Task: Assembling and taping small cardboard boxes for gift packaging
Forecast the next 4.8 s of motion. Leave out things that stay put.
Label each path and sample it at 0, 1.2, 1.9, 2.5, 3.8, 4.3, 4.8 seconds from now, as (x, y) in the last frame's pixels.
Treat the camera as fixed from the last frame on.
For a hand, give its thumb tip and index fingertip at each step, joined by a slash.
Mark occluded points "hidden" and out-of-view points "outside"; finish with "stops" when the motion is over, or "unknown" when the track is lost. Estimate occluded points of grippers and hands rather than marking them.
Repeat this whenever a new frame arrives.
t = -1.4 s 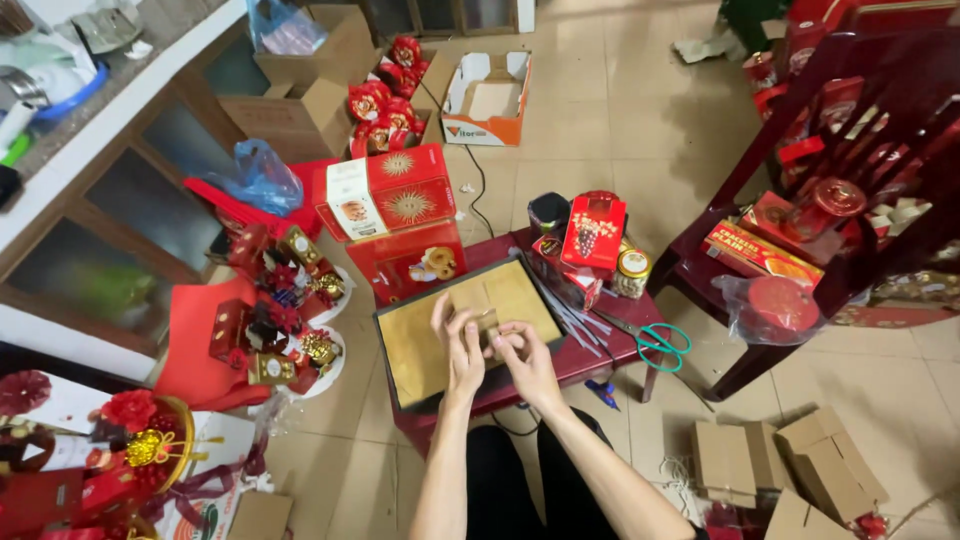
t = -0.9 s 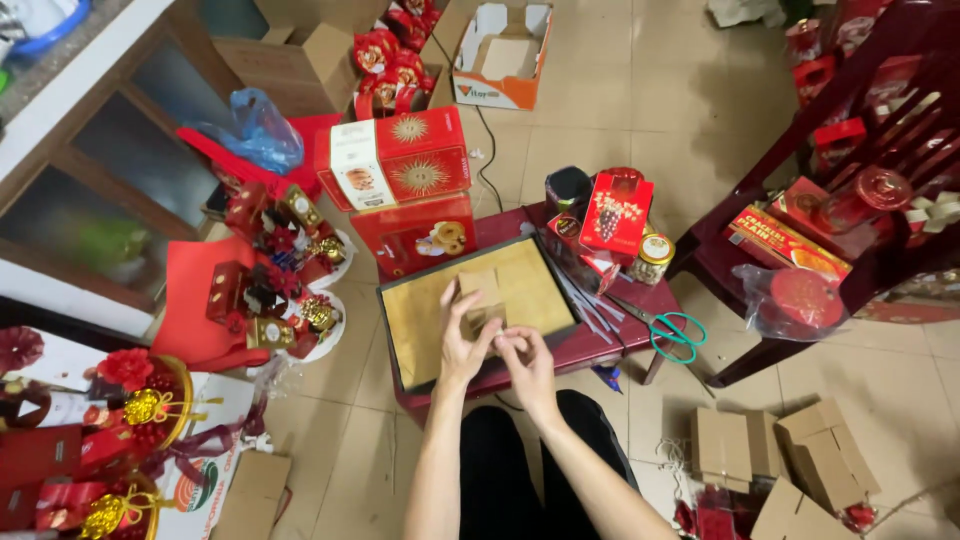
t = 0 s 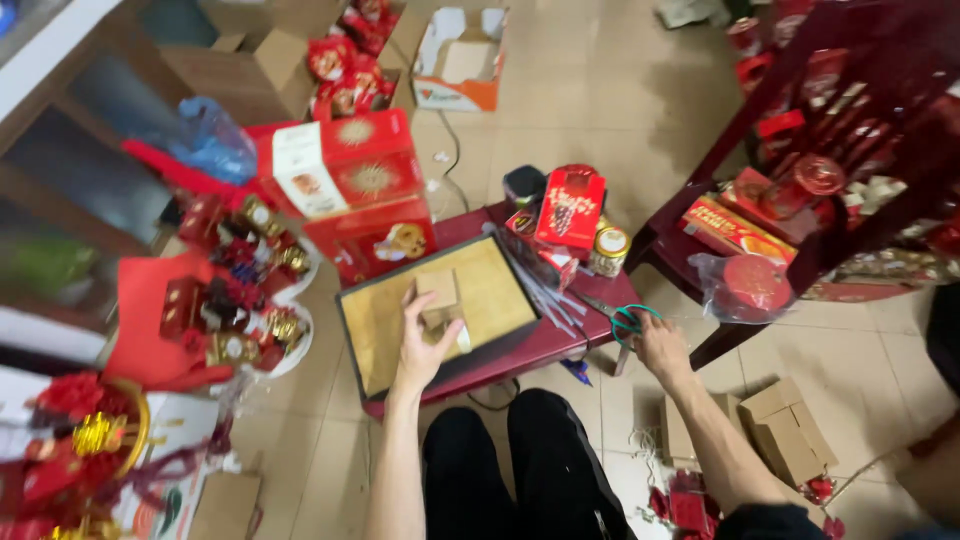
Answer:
small open brown cardboard box: (438, 300) (433, 302) (432, 303) (402, 304) (444, 331) (417, 336) (426, 332)
roll of clear tape: (462, 341) (457, 339) (473, 328) (473, 328) hidden hidden (475, 321)
teal-handled scissors: (619, 318) (536, 301) (570, 300) (608, 317) (602, 337) stops
left hand: (463, 323)/(433, 295) (462, 326)/(431, 292) (470, 304)/(426, 283) (391, 311)/(346, 302) (432, 356)/(436, 347) (415, 365)/(407, 353) (429, 357)/(405, 351)
right hand: (637, 341)/(639, 313) (552, 317)/(560, 291) (578, 308)/(579, 282) (616, 331)/(624, 308) (450, 349)/(462, 346) (440, 356)/(453, 346) (475, 340)/(479, 323)

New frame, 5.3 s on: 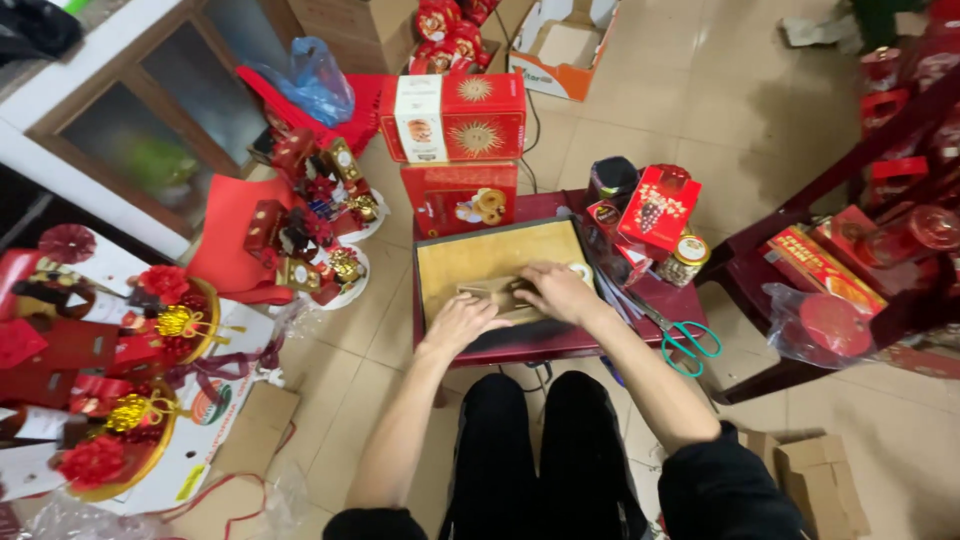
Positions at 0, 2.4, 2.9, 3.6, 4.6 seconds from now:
small open brown cardboard box: (499, 299) (671, 302) stops
red box with gold sunbursts and white band: (453, 118) (453, 118) (453, 118) (466, 109) (531, 179)
red cookie tin: (462, 197) (462, 197) (462, 197) (475, 194) (446, 178)
left hand: (505, 322)/(489, 313) (762, 400)/(790, 362) (492, 308)/(474, 263) (449, 184)/(391, 144) (423, 191)/(387, 151)

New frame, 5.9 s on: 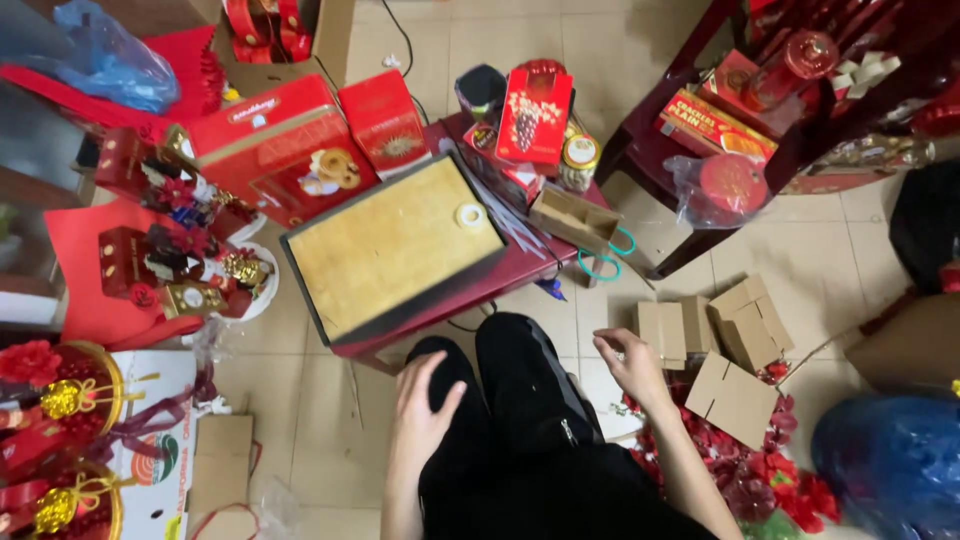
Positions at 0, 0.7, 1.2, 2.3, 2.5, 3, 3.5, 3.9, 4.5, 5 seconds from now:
blue hot glue gun: (550, 285) (550, 294) (551, 305) (509, 267) (510, 273) (507, 283) (583, 345) (569, 308) (552, 307) (552, 307)
left hand: (461, 386)/(442, 355) (470, 395)/(454, 366) (520, 322)/(513, 307) (488, 249)/(496, 245) (485, 250)/(491, 246) (486, 256)/(491, 256) (496, 362)/(497, 347) (493, 391)/(492, 370) (472, 390)/(471, 368) (478, 395)/(476, 374)
right hand: (598, 342)/(599, 338) (556, 300)/(552, 289) (595, 295)/(586, 291) (535, 267)/(528, 264) (542, 267)/(526, 264) (547, 267)/(527, 260) (570, 306)/(578, 306) (570, 307)/(575, 295) (570, 344)/(574, 334) (577, 348)/(580, 337)

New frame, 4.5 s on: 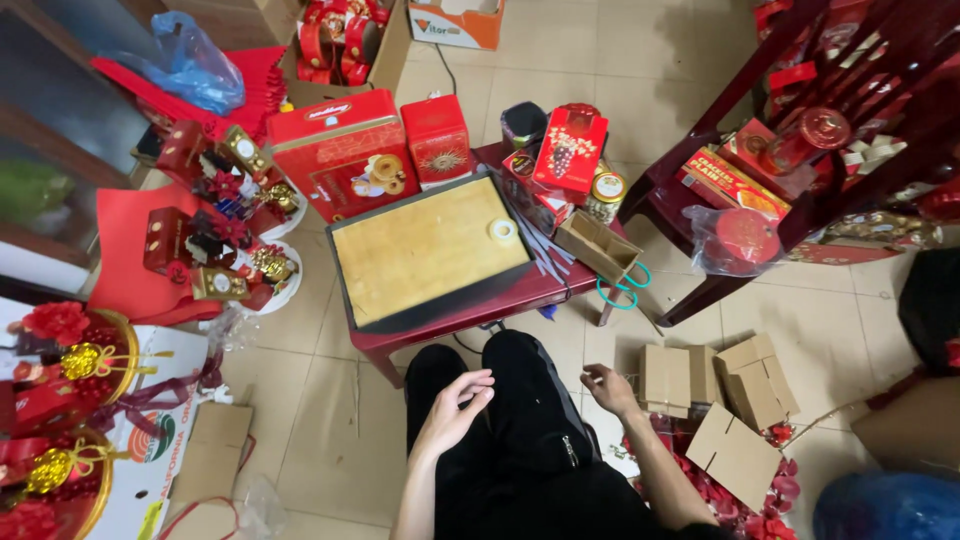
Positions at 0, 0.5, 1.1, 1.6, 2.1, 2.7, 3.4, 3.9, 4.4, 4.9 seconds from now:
left hand: (488, 394)/(488, 374) (493, 399)/(493, 381) (508, 378)/(492, 342) (569, 377)/(559, 334) (587, 381)/(586, 344) (554, 345)/(541, 302) (655, 363)/(622, 287) (589, 306)/(468, 259) (425, 482)/(365, 434) (567, 522)/(393, 466)
right hand: (581, 376)/(585, 369) (587, 380)/(591, 371) (626, 383)/(633, 371) (646, 400)/(651, 380) (649, 384)/(646, 372) (637, 343)/(651, 311) (705, 367)/(807, 321) (698, 322)/(876, 292) (926, 519)/outside outside

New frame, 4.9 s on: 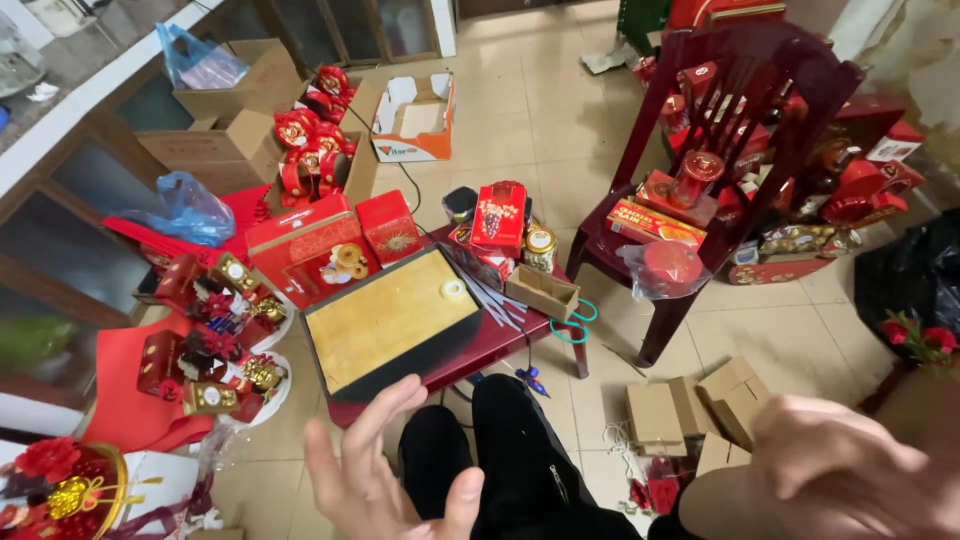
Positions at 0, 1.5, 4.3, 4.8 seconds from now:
left hand: (470, 472)/(312, 422) (626, 445)/(625, 375) unknown
right hand: outside (728, 407)/(705, 375) (643, 516)/(606, 450) (583, 526)/(567, 455)

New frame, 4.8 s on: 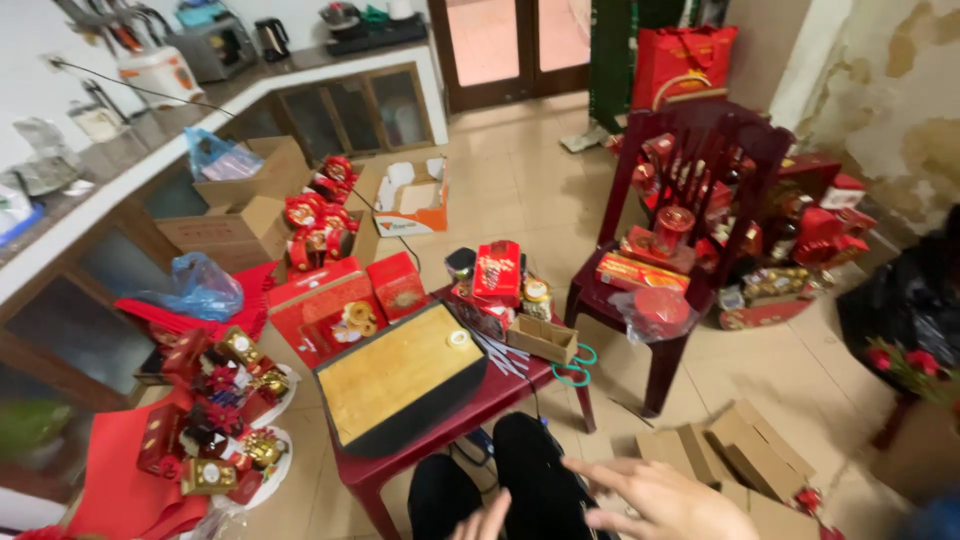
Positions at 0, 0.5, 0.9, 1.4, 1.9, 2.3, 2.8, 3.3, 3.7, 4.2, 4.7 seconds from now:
flat slotted cardboard piece: (775, 515) (775, 515) (775, 515) (775, 515) (775, 515) (775, 515) (775, 515) (775, 515) (775, 515) outside (728, 422)
left hand: (504, 524)/(502, 491) (540, 505)/(482, 448) (519, 513)/(480, 469) (506, 511)/(478, 477) (591, 470)/(561, 405) (697, 467)/(686, 399) (763, 511)/(771, 449) (787, 504)/(788, 451) (755, 489)/(765, 459) (742, 506)/(728, 482) (697, 425)/(658, 429)
right hand: (595, 523)/(576, 461) (569, 493)/(555, 427) (568, 533)/(535, 484) (576, 529)/(529, 492) (594, 488)/(581, 443) (688, 478)/(687, 438) (743, 529)/(763, 499) (791, 513)/(818, 510) outside outside (710, 507)/(720, 517)

